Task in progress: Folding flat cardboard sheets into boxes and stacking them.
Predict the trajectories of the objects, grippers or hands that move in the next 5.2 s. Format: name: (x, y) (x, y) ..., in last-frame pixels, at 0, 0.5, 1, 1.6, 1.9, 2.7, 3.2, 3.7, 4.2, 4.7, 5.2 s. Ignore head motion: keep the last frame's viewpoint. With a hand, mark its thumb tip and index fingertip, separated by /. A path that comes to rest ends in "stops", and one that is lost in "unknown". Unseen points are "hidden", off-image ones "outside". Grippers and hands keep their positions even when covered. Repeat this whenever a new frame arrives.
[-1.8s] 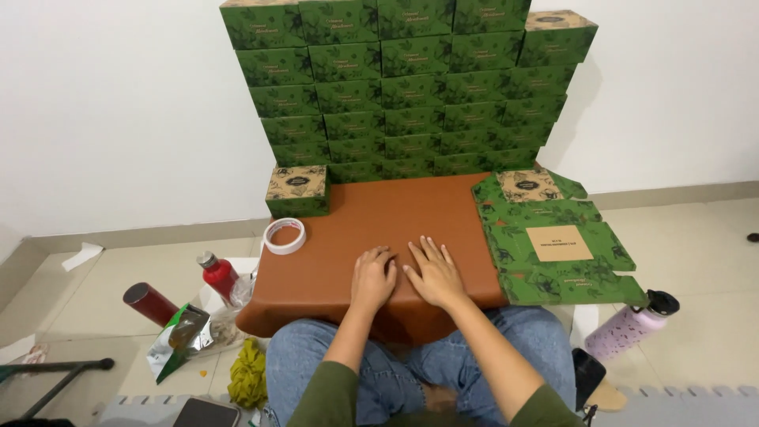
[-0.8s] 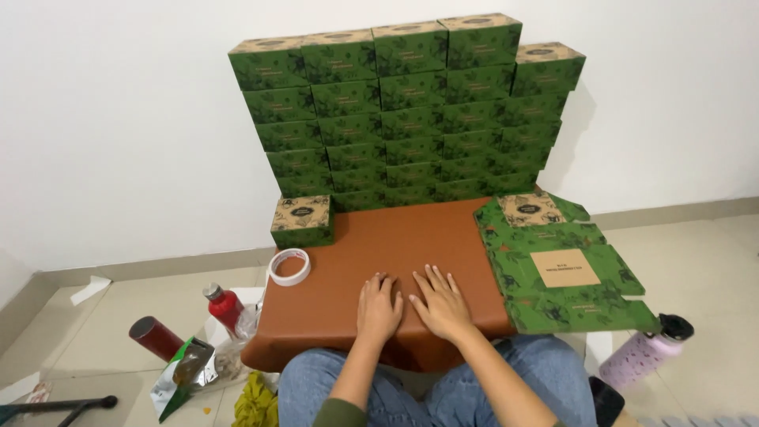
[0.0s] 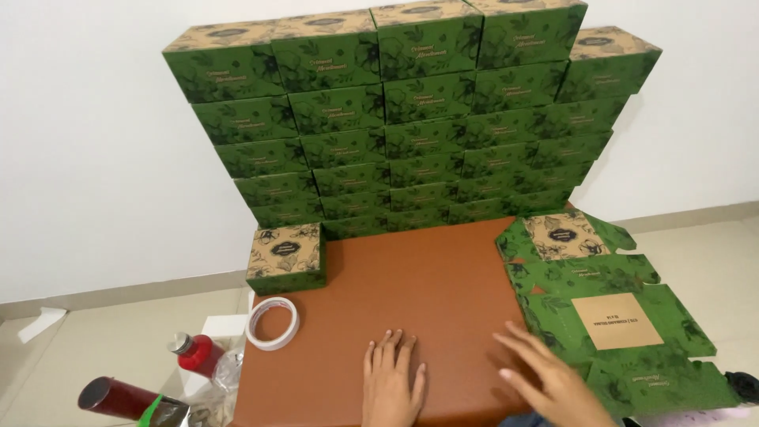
green and brown cardboard box blank: (605, 305) (605, 305) (605, 305) (605, 305) (611, 305) (509, 316) (408, 332) (407, 325) (407, 314) stops
left hand: (423, 368)/(410, 339) (462, 383)/(457, 353) (556, 407)/(553, 371) (560, 419)/(561, 372) (556, 417)/(564, 393) outside outside/(373, 419) (366, 383)/(345, 368) (360, 372)/(353, 363) (348, 379)/(353, 365) (345, 385)/(356, 365)
right hand: (505, 373)/(495, 335) (583, 425)/(571, 374) (582, 424)/(571, 377) (595, 414)/(578, 379) (609, 401)/(615, 385) (632, 367)/(629, 363) outside/(499, 385) (472, 362)/(491, 338) (358, 411)/(362, 367) (464, 404)/(473, 361) (357, 411)/(362, 363)

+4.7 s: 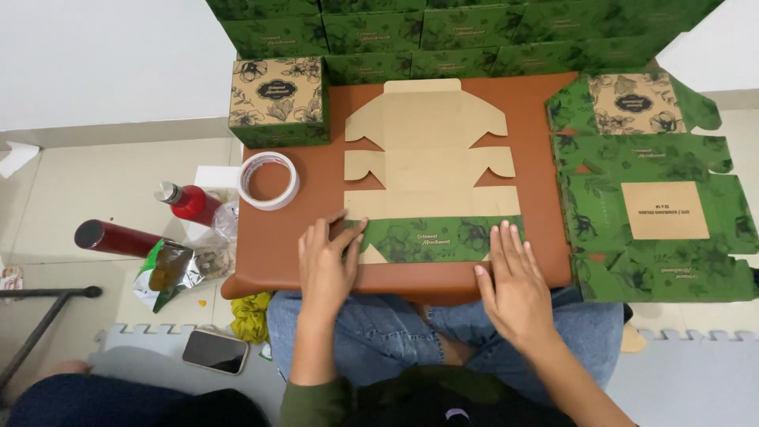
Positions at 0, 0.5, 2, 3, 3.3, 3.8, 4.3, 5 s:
green and brown cardboard box blank: (429, 178) (434, 179) (448, 212) (448, 218) (458, 207) (454, 199) (436, 203) (434, 206)
left hand: (361, 238)/(366, 225) (357, 243)/(369, 226) (368, 226)/(356, 209) (363, 208)/(352, 193) (391, 135)/(390, 124) (435, 215)/(418, 177) (433, 222)/(419, 184) (433, 222)/(419, 185)
right hand: (478, 268)/(495, 229) (369, 268)/(375, 223) (417, 225)/(426, 191) (491, 250)/(494, 216) (479, 282)/(482, 249) (463, 281)/(456, 260) (468, 227)/(481, 192) (475, 262)/(490, 227)

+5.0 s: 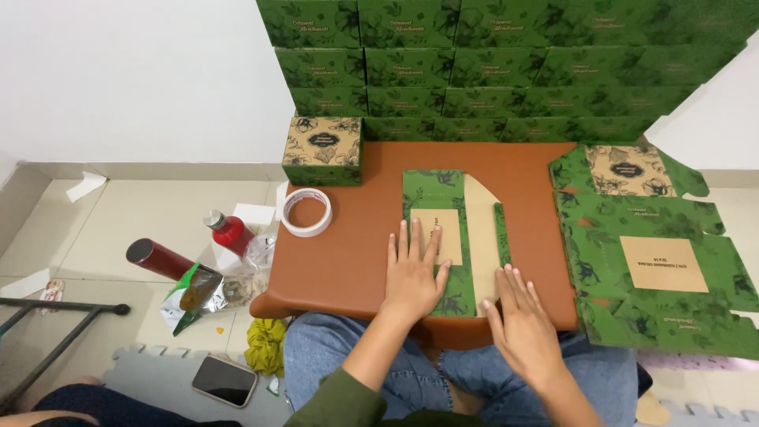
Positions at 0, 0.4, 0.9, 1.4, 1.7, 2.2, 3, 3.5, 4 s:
green and brown cardboard box blank: (453, 242) (453, 240) (454, 241) (468, 244) (464, 251) (433, 252) stops
left hand: (450, 263)/(439, 229) (450, 260)/(439, 228) (454, 265)/(434, 227) (456, 265)/(449, 246) (410, 287)/(407, 251) (407, 267)/(420, 243) (407, 269)/(412, 239) stops
right hand: (486, 303)/(501, 272) (479, 217)/(488, 198) (482, 308)/(487, 276) (526, 276)/(531, 261) (537, 254)/(553, 216) (439, 287)/(437, 253) (444, 317)/(454, 269) (429, 189)/(445, 167) (431, 315)/(447, 269)

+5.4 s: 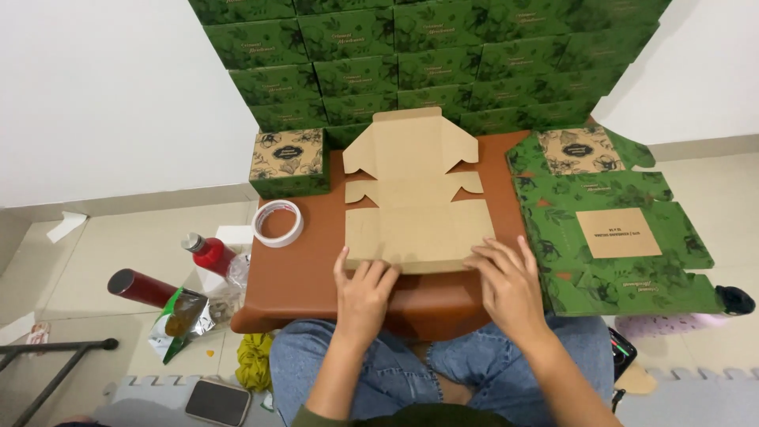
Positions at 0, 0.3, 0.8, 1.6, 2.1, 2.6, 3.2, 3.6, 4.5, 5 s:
left hand: (396, 274)/(398, 271) (405, 302)/(397, 287) (425, 260)/(409, 271) (433, 267)/(406, 232) (433, 267)/(408, 224) (434, 269)/(432, 242) (433, 266)/(431, 240) (433, 266)/(430, 240) (426, 256)/(425, 237) (379, 294)/(353, 279)
right hand: (484, 269)/(466, 265) (482, 297)/(468, 281) (462, 309)/(456, 281) (458, 295)/(449, 276) (460, 280)/(482, 251) (443, 254)/(439, 229) (450, 236)/(443, 215) (439, 214)/(441, 198) (446, 281)/(433, 254) (444, 282)/(432, 256)

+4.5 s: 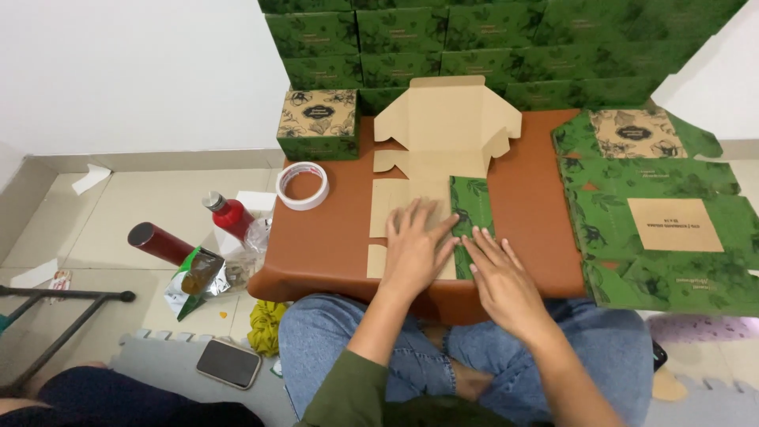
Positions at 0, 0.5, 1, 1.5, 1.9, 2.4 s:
left hand: (456, 239)/(457, 220) (404, 275)/(377, 256) (461, 299)/(433, 254) (458, 278)/(440, 234) (429, 304)/(396, 265) (444, 296)/(391, 256)
right hand: (476, 267)/(464, 238) (474, 268)/(463, 240) (475, 270)/(464, 234) (473, 275)/(457, 245) (452, 292)/(449, 254) (458, 304)/(450, 271)

